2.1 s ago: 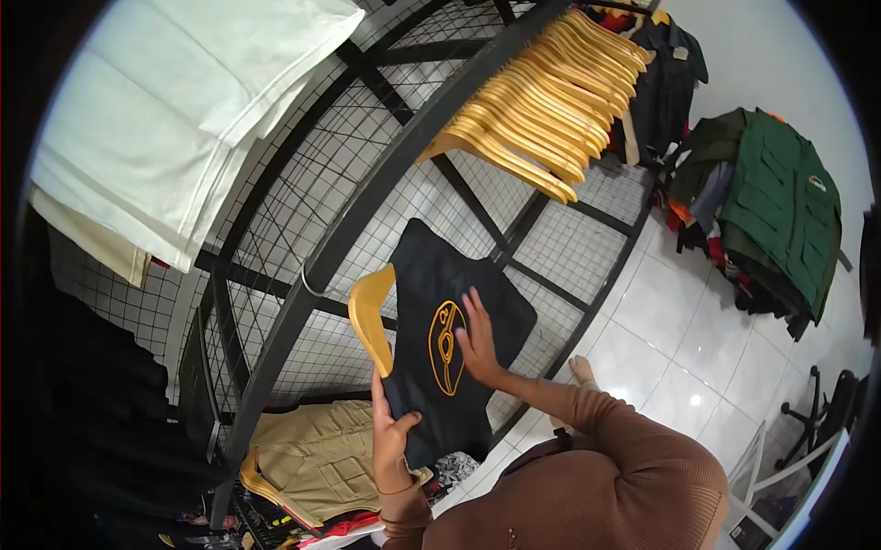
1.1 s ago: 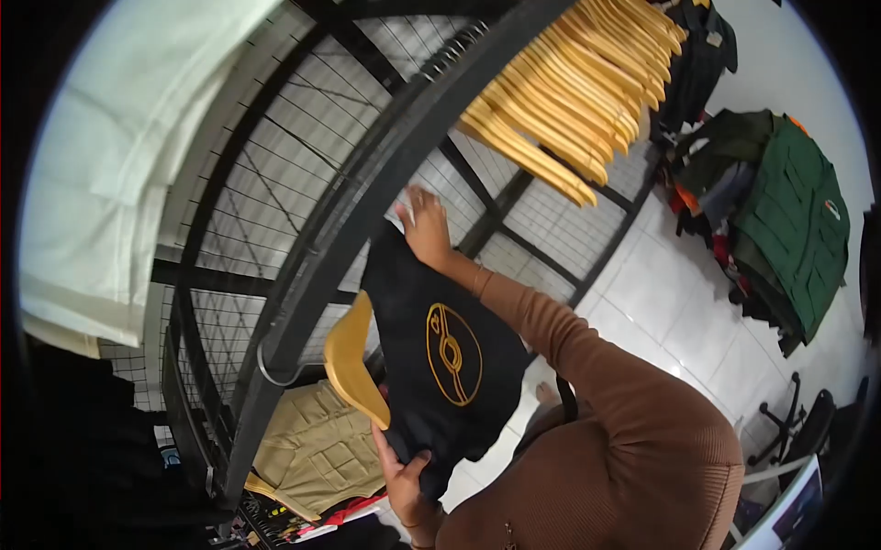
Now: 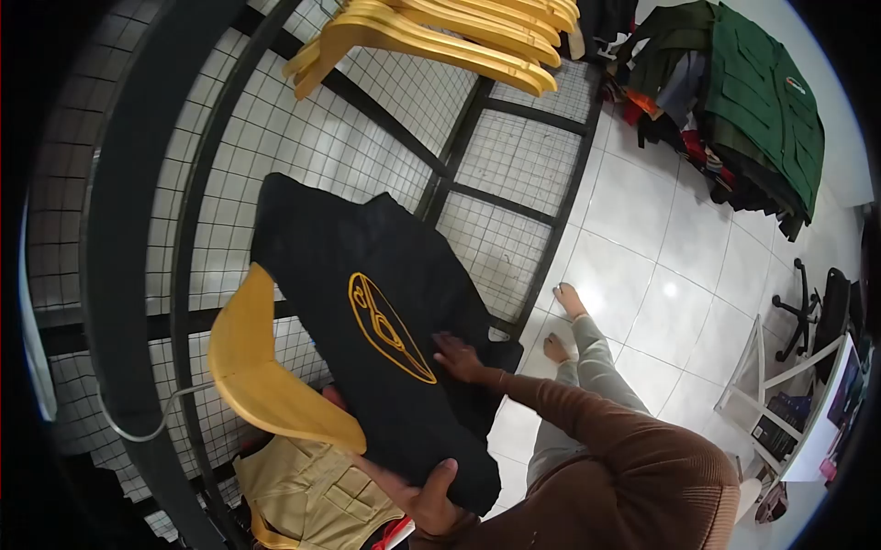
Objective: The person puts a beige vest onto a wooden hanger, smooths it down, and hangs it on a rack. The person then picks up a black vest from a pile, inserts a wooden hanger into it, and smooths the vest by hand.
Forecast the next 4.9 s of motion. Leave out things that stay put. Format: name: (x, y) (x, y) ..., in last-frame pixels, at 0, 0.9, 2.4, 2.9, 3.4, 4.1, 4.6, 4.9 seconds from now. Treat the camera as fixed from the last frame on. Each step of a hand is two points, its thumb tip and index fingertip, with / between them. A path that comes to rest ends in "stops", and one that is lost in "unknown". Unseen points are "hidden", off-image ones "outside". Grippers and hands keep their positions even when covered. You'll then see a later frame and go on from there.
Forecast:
black vest with orange logo: (385, 337) (427, 428) (353, 375) (386, 386) (379, 370) (406, 403) (397, 373) (398, 391)
wooden hanger: (248, 368) (307, 359) (297, 329) (274, 308) (286, 278) (289, 321) (291, 314) (283, 331)
left hand: (455, 469)/(335, 402) (461, 480)/(357, 409) (496, 413)/(375, 394) (361, 415)/(319, 375) (296, 405)/(272, 387) (394, 500)/(368, 454) (405, 500)/(394, 461) (403, 505)/(380, 463)
right hand: (429, 352)/(432, 326) (269, 270)/(250, 254) (260, 296)/(238, 251) (452, 339)/(432, 312) (438, 190)/(434, 138) (417, 389)/(423, 350) (399, 442)/(395, 394) (455, 353)/(466, 320)

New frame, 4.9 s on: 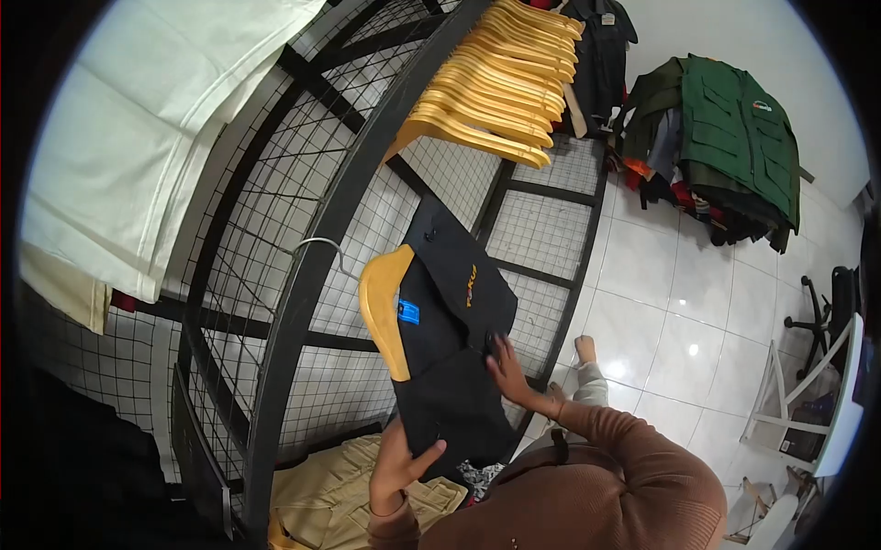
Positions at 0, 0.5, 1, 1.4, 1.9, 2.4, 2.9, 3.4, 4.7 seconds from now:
black vest with orange logo: (452, 344) (467, 310) (438, 293) (425, 304) (440, 314) (451, 320) (449, 311) (458, 306) (437, 304)
left hand: (445, 447)/(432, 405) (441, 381)/(402, 346) (426, 381)/(396, 346) (428, 386)/(398, 354) (431, 392)/(399, 355) (424, 400)/(399, 360) (431, 405)/(402, 362) (440, 408)/(407, 366) (423, 397)/(393, 368)
right hand: (487, 362)/(496, 338) (395, 219)/(384, 217) (384, 222)/(392, 222) (384, 210)/(379, 213) (428, 179)/(421, 157) (479, 292)/(492, 279) (460, 394)/(469, 369) (448, 407)/(453, 373) (402, 195)/(397, 194)

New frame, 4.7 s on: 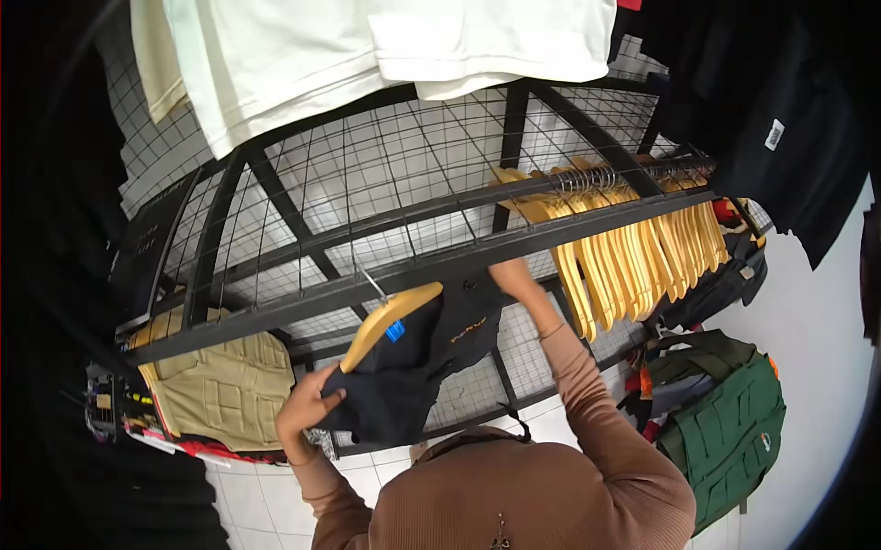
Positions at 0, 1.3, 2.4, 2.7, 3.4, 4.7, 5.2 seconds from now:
black vest with orange logo: (417, 355) (443, 363) (398, 382) (384, 409) (423, 378) (422, 382) (437, 381)
wooden hanger: (385, 316) (365, 332) (380, 329) (388, 334) (377, 324) (405, 320) (408, 298)
left hand: (343, 398)/(344, 359) (424, 416)/(370, 362) (392, 421)/(373, 344) (394, 421)/(380, 346) (371, 439)/(379, 358) (387, 402)/(398, 353) (386, 374)/(359, 319)
right hand: (481, 255)/(479, 248) (419, 363)/(419, 328) (392, 332)/(404, 323) (429, 381)/(434, 337) (402, 393)/(416, 370) (454, 420)/(459, 394) (504, 370)/(507, 360)

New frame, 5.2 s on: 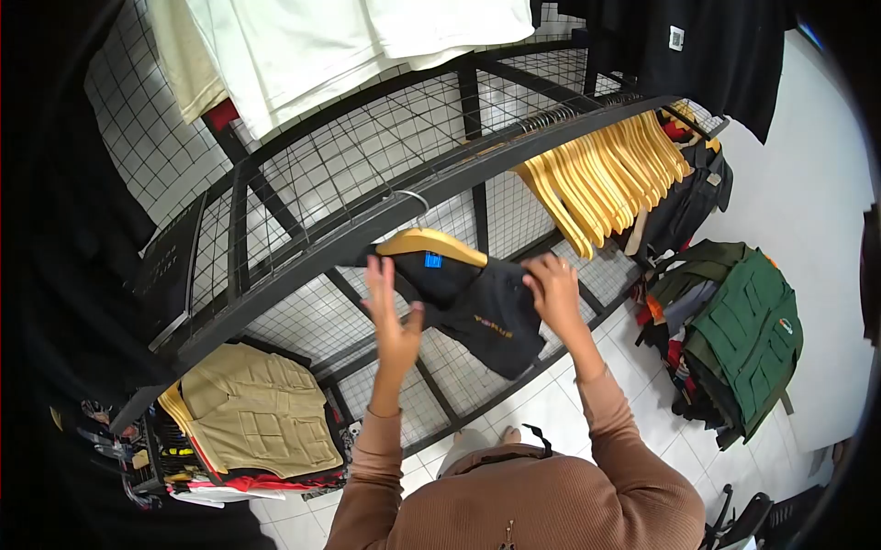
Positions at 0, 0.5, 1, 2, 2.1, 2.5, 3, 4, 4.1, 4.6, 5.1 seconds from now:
black vest with orange logo: (471, 309) (421, 329) (441, 343) (438, 347) (435, 344) (433, 342) (435, 342) (437, 334) (444, 335) (452, 326) (461, 293)
wooden hanger: (427, 242) (427, 250) (432, 257) (433, 258) (429, 259) (429, 260) (429, 262) (434, 259) (437, 257) (429, 255) (428, 266)
left hand: (428, 301)/(392, 261) (378, 351)/(378, 308) (394, 382)/(398, 332) (388, 388)/(397, 334) (388, 388)/(398, 332) (380, 389)/(395, 333) (376, 388)/(395, 335) (383, 385)/(397, 337) (384, 387)/(401, 338) (380, 387)/(398, 339) (380, 372)/(387, 332)
right hand: (525, 281)/(524, 271) (471, 267)/(500, 235) (411, 367)/(437, 350) (411, 374)/(428, 354) (419, 372)/(439, 343) (409, 381)/(420, 352) (386, 385)/(403, 348) (354, 382)/(353, 342) (363, 376)/(360, 343) (373, 460)/(374, 468) (389, 328)/(426, 357)

